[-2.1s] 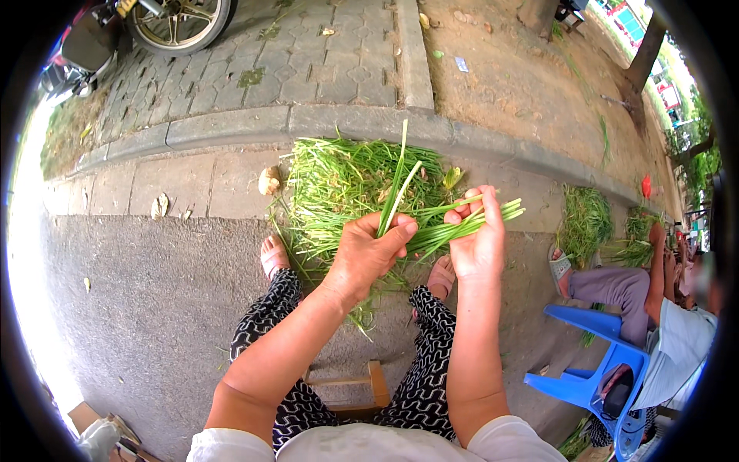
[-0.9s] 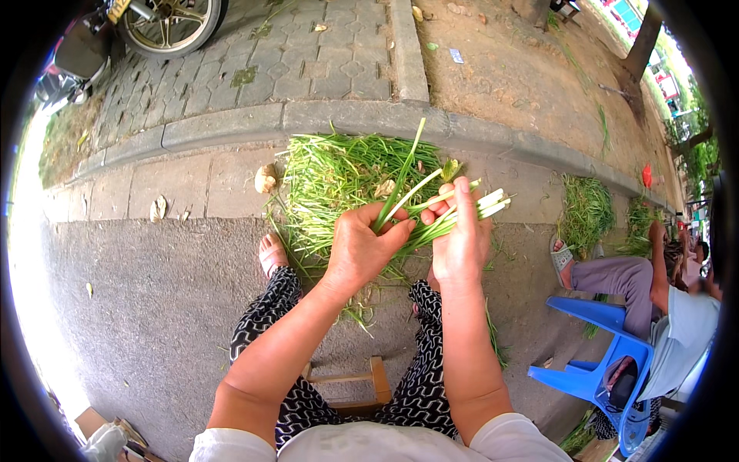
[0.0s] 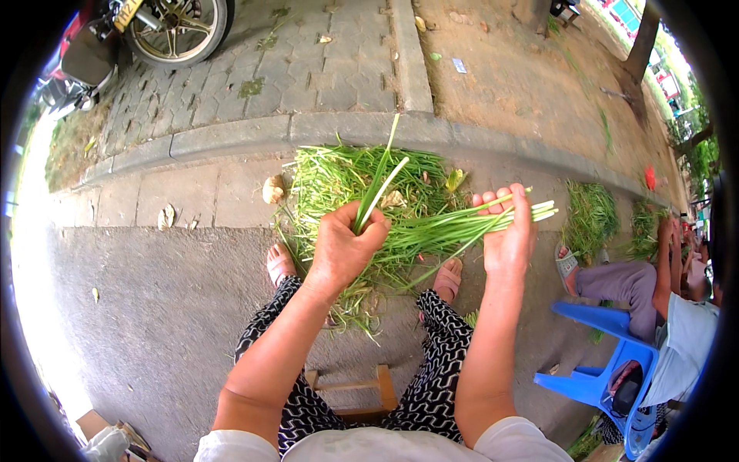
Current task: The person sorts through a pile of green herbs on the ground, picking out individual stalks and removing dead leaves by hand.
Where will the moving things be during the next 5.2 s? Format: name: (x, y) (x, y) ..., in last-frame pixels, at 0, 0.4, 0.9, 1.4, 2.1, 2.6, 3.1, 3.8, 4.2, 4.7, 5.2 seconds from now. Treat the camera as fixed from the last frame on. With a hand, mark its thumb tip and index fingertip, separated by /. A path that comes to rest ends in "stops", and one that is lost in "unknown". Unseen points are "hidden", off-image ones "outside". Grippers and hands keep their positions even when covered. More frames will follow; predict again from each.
small bunch of green chives: (462, 229) (410, 270) (413, 267) (470, 231) (438, 252) (419, 259) (456, 248) (465, 218) (362, 209) (315, 182) (353, 213)
loose green chive stalks: (373, 194) (383, 207) (400, 221) (293, 175) (328, 171) (410, 228) (432, 226) hidden hidden hidden hidden
left hand: (385, 225)/(382, 228) (395, 231)/(386, 236) (401, 242)/(391, 240) (291, 187)/(293, 184) (326, 192)/(324, 194) (395, 244)/(391, 241) (386, 244)/(384, 239) (437, 319)/(442, 283) (382, 191)/(394, 176) (308, 156)/(338, 156) (373, 201)/(394, 222)
right hand: (519, 187)/(508, 193) (443, 206)/(440, 208) (436, 203)/(426, 215) (566, 211)/(554, 212) (509, 186)/(503, 189) (472, 182)/(460, 189) (525, 190)/(516, 199) (552, 197)/(539, 198) (483, 197)/(471, 200) (399, 242)/(378, 253) (451, 259)/(427, 237)

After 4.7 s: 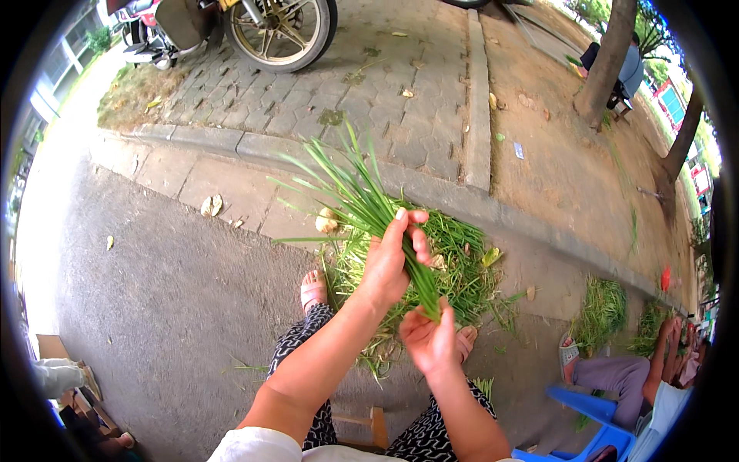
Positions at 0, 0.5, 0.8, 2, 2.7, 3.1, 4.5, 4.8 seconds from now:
small bunch of green chives: (393, 231) (422, 267) (433, 281) (454, 292) (461, 297) (460, 285) (438, 286) (431, 283)
left hand: (400, 209)/(423, 216) (441, 261)/(452, 283) (456, 285)/(461, 303) (450, 305)/(447, 295) (446, 302)/(457, 278) (459, 301)/(451, 316) (451, 280)/(455, 302) (446, 276)/(448, 299)
right hand: (443, 300)/(424, 305) (493, 321)/(480, 300) (518, 293)/(517, 281) (503, 281)/(497, 276) (508, 285)/(500, 287) (513, 280)/(504, 290) (476, 279)/(462, 284) (478, 281)/(465, 290)

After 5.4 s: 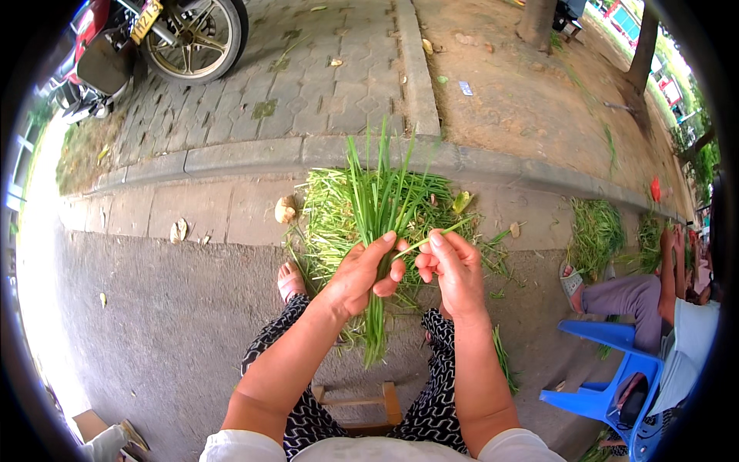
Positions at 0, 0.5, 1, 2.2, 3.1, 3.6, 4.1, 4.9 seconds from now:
small bunch of green chives: (376, 252) (381, 248) (346, 244) (343, 213) (395, 224) (353, 252) (379, 265) (397, 261)
left hand: (390, 233)/(403, 248) (406, 252)/(408, 257) (351, 206)/(356, 207) (287, 184)/(295, 176) (339, 216)/(310, 176) (366, 257)/(364, 249) (402, 273)/(402, 278) (391, 244)/(405, 283)
right hand: (436, 234)/(424, 250) (424, 243)/(417, 250) (392, 274)/(398, 253) (453, 254)/(455, 240) (438, 261)/(438, 253) (392, 252)/(400, 231) (412, 235)/(392, 232) (411, 225)/(400, 246)

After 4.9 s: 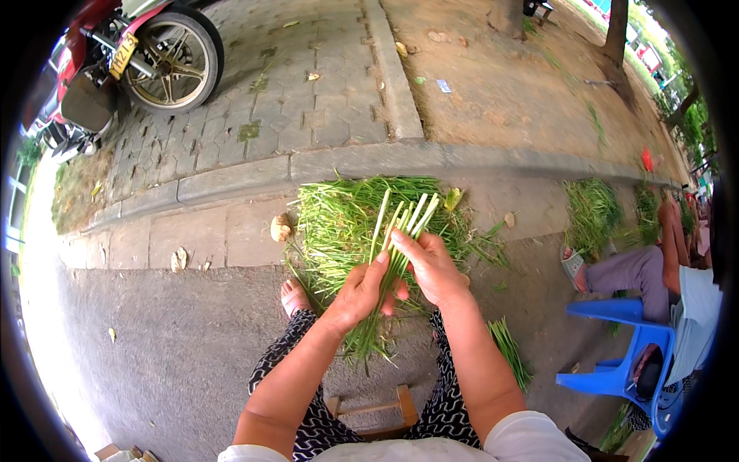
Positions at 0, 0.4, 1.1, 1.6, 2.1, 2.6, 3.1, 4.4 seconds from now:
small bunch of green chives: (390, 268) (387, 268) (401, 284) (470, 260) (561, 294) (527, 353) (506, 356) hidden
left hand: (383, 252)/(402, 288) (380, 251)/(394, 281) (404, 265)/(408, 286) (452, 295)/(449, 287) (438, 295)/(434, 289) (415, 314)/(416, 302) (415, 313)/(422, 298) (414, 340)/(415, 333)
right hand: (399, 232)/(392, 253) (396, 234)/(387, 249) (398, 245)/(379, 254) (501, 220)/(482, 228) (615, 271)/(611, 275) (513, 335)/(520, 327) (490, 338)/(504, 332) (372, 289)/(367, 274)

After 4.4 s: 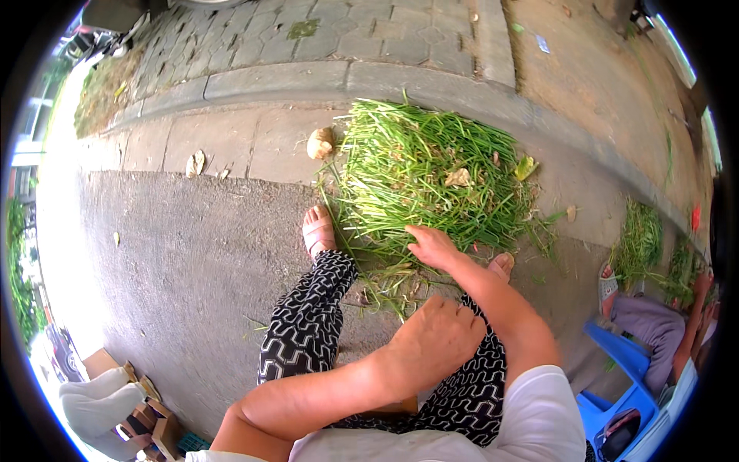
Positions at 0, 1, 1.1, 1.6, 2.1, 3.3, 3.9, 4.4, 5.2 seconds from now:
thick bunch of green chives: hidden hidden hidden hidden (406, 224) (399, 215) (408, 209) (415, 210) (469, 195)
left hand: (455, 339)/(460, 332) (439, 354)/(441, 344) (442, 358)/(445, 347) (442, 363)/(445, 349) (445, 358)/(448, 345) (434, 356)/(439, 339) (437, 351)/(441, 342) (444, 338)/(445, 332) (445, 270)/(439, 255)
right hand: (410, 243)/(408, 223) (415, 251)/(409, 244) (418, 265)/(415, 261) (388, 253)/(387, 244) (404, 240)/(406, 231) (402, 224)/(398, 202) (413, 223)/(410, 197) (420, 225)/(418, 200) (464, 200)/(462, 180)

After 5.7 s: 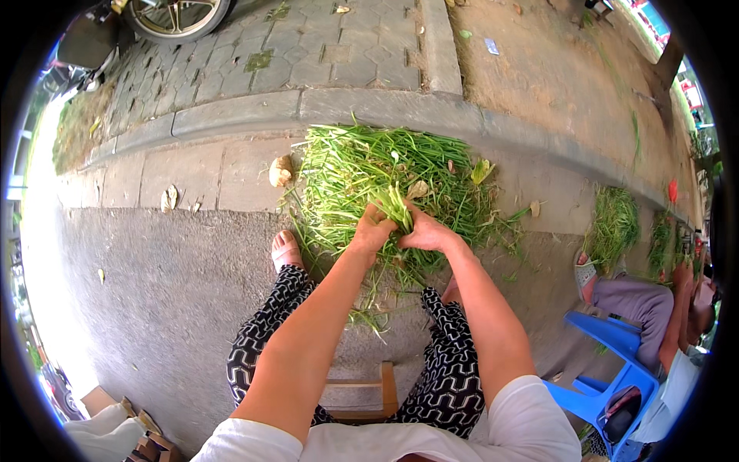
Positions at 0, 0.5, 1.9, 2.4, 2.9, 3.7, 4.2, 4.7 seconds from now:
thick bunch of green chives: (398, 219) (427, 210) (464, 287) (417, 245) (351, 249) (373, 257) (381, 258) (359, 250)
yellowed chive leaf: hidden hidden hidden hidden hidden hidden (422, 222) (435, 246)
left hand: (398, 222)/(389, 203) (378, 206)/(383, 181) (450, 327)/(430, 218) (427, 282)/(419, 234) (373, 278)/(396, 236) (404, 272)/(410, 246) (408, 275)/(416, 256) (380, 247)/(390, 224)
right hand: (397, 243)/(398, 200) (413, 215)/(419, 207) (467, 258)/(476, 221) (421, 255)/(430, 205) (460, 225)/(459, 204) (493, 215)/(483, 208) (426, 244)/(427, 213) (478, 232)/(491, 193)

